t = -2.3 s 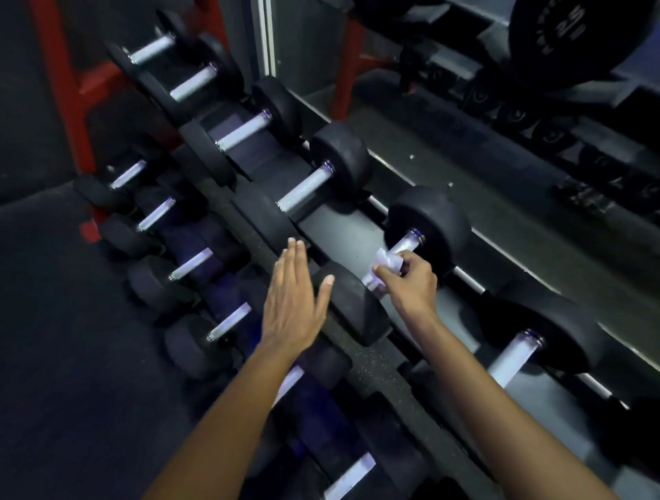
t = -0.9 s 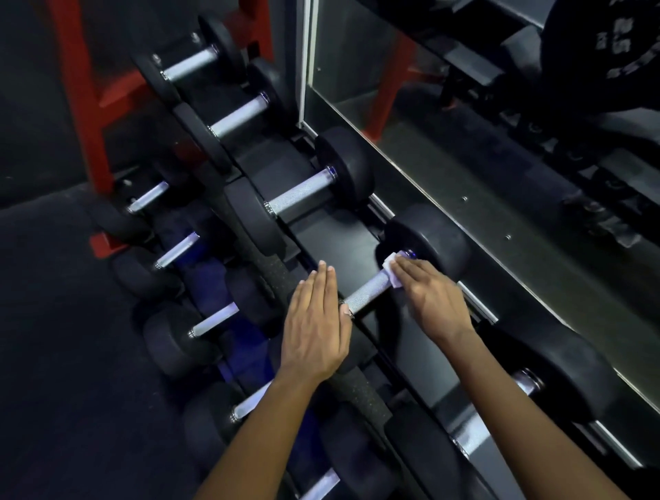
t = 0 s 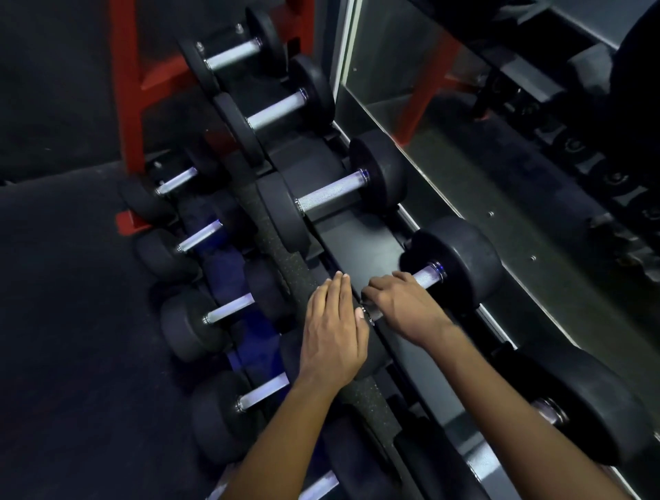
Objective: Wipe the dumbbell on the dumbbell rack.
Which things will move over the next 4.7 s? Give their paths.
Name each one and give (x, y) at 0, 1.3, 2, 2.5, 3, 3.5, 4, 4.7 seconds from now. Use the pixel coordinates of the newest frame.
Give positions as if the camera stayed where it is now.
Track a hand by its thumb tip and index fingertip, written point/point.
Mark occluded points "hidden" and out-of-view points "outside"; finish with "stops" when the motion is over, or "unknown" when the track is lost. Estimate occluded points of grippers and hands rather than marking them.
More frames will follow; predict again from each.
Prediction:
small white wipe: hidden (384, 317) (425, 295) (387, 320) (426, 290) (393, 286) (375, 307) (370, 249)
left hand: (355, 307)/(341, 282) (355, 306)/(342, 280) (354, 306)/(341, 281) (354, 307)/(341, 279) (354, 305)/(341, 278) (353, 307)/(341, 279) (356, 306)/(342, 279) (311, 235)/(297, 206)
right hand: (378, 298)/(366, 295) (384, 324)/(381, 319) (426, 297)/(423, 294) (386, 318)/(390, 322) (435, 289)/(432, 281) (418, 285)/(402, 286) (375, 300)/(373, 308) (358, 244)/(367, 247)

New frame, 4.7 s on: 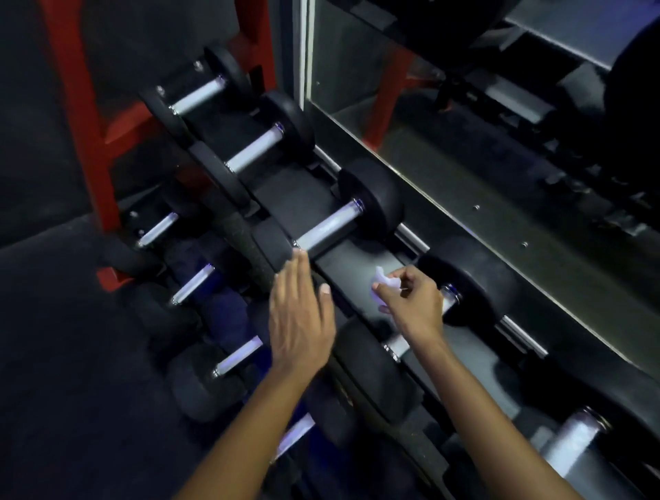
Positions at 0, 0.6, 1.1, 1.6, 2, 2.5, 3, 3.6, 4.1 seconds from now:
small white wipe: (385, 286) (301, 234) (341, 209) (299, 236) (300, 224) (312, 219) (321, 229) (357, 218) (311, 249)
left hand: (324, 285)/(302, 255) (293, 240)/(274, 217) (287, 243)/(275, 216) stops
right hand: (371, 283)/(381, 283) (310, 253)/(303, 246) (351, 223)/(346, 217) (310, 244)/(301, 234) (303, 219)/(304, 219) (306, 213)/(317, 219) (325, 237)/(324, 235) (359, 225)/(359, 216) (313, 255)/(312, 251)

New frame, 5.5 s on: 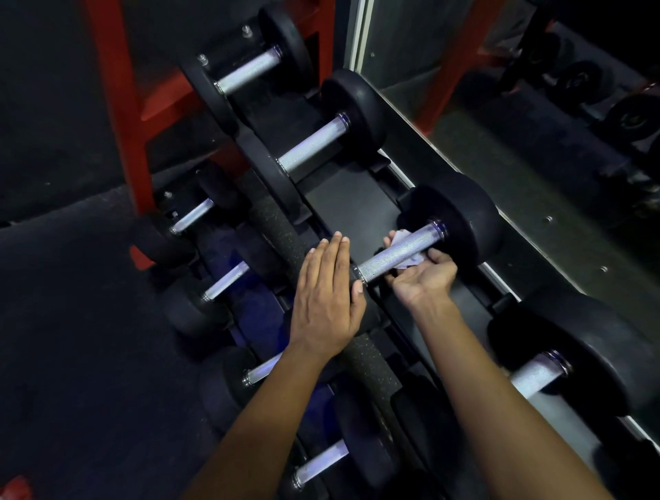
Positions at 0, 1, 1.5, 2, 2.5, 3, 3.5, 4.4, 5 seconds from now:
small white wipe: (405, 249) (391, 258) (295, 130) (315, 132) (298, 144) (284, 158) (301, 152) (331, 140) (296, 169)
left hand: (353, 277)/(339, 242) (334, 246)/(322, 217) (266, 136)/(260, 130) (263, 136)/(262, 130) (263, 137)/(264, 129) (267, 139)/(261, 121) (267, 141)/(260, 126) stops
right hand: (423, 246)/(395, 230) (383, 250)/(389, 243) (296, 129)/(291, 133) (320, 139)/(316, 134) (305, 149)/(300, 141) (283, 144)/(292, 155) (282, 140)/(295, 153) (333, 142)/(332, 143) (296, 170)/(298, 168)

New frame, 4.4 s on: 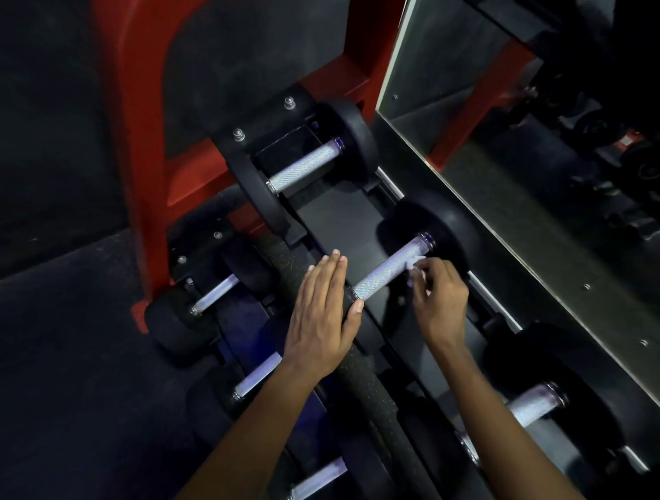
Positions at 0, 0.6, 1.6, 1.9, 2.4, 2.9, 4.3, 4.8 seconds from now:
small white wipe: (415, 266) (375, 301) (370, 281) (379, 300) (359, 237) (274, 159) (279, 165) (271, 165)
left hand: (356, 292)/(338, 257) (358, 293)/(339, 260) (358, 297)/(340, 261) (360, 300)/(338, 261) (286, 202)/(273, 175) (268, 200)/(237, 136) (251, 164)/(242, 148) (252, 164)/(242, 148)
right hand: (417, 269)/(415, 269) (374, 300)/(380, 303) (399, 267)/(372, 269) (373, 288)/(371, 292) (356, 241)/(359, 235) (276, 167)/(276, 165) (280, 183)/(277, 173) (293, 144)/(298, 150)

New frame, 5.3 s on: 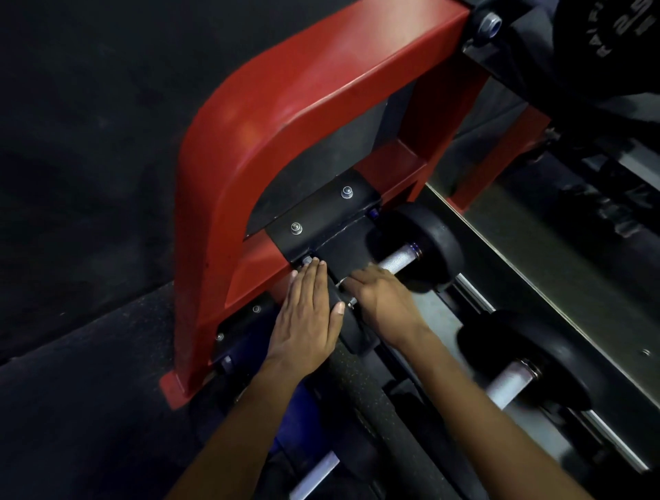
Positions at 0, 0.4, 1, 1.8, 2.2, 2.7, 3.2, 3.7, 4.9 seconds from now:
small white wipe: (341, 283) (370, 292) (374, 298) (394, 258) (363, 269) (356, 297) (388, 304) (486, 228) (492, 294)
left hand: (341, 296)/(319, 265) (340, 296)/(318, 265) (339, 295)/(319, 266) (340, 295)/(319, 265) (339, 296)/(318, 265) (341, 298)/(318, 268) (340, 300)/(323, 261) (384, 246)/(381, 189) (117, 228)/(148, 125)
right hand: (355, 294)/(350, 299) (370, 297)/(368, 295) (373, 300)/(370, 300) (413, 269)/(410, 267) (392, 273)/(378, 273) (357, 295)/(362, 296) (390, 303)/(393, 305) (479, 226)/(478, 222) (465, 258)/(416, 293)

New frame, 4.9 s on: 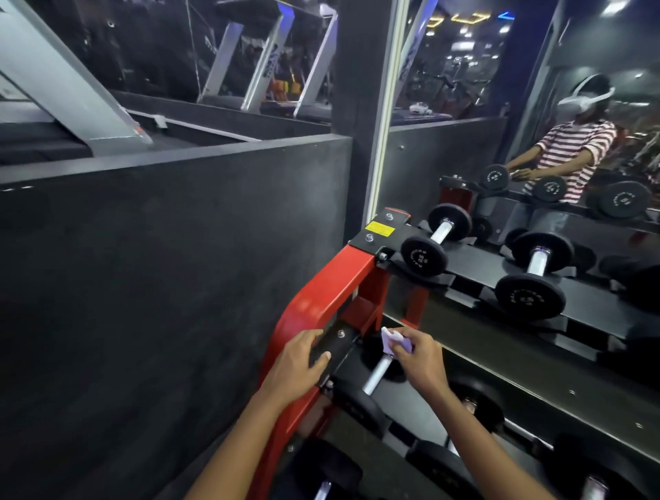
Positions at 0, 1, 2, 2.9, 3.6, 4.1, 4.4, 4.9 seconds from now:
small white wipe: (395, 341) (389, 444) outside outside outside outside outside (324, 495)
left hand: (326, 352)/(320, 329) (320, 492)/(304, 471) outside stops
right hand: (390, 337)/(385, 344) (384, 442)/(385, 450) outside outside (307, 490)/(308, 492) outside outside outside/(327, 488)

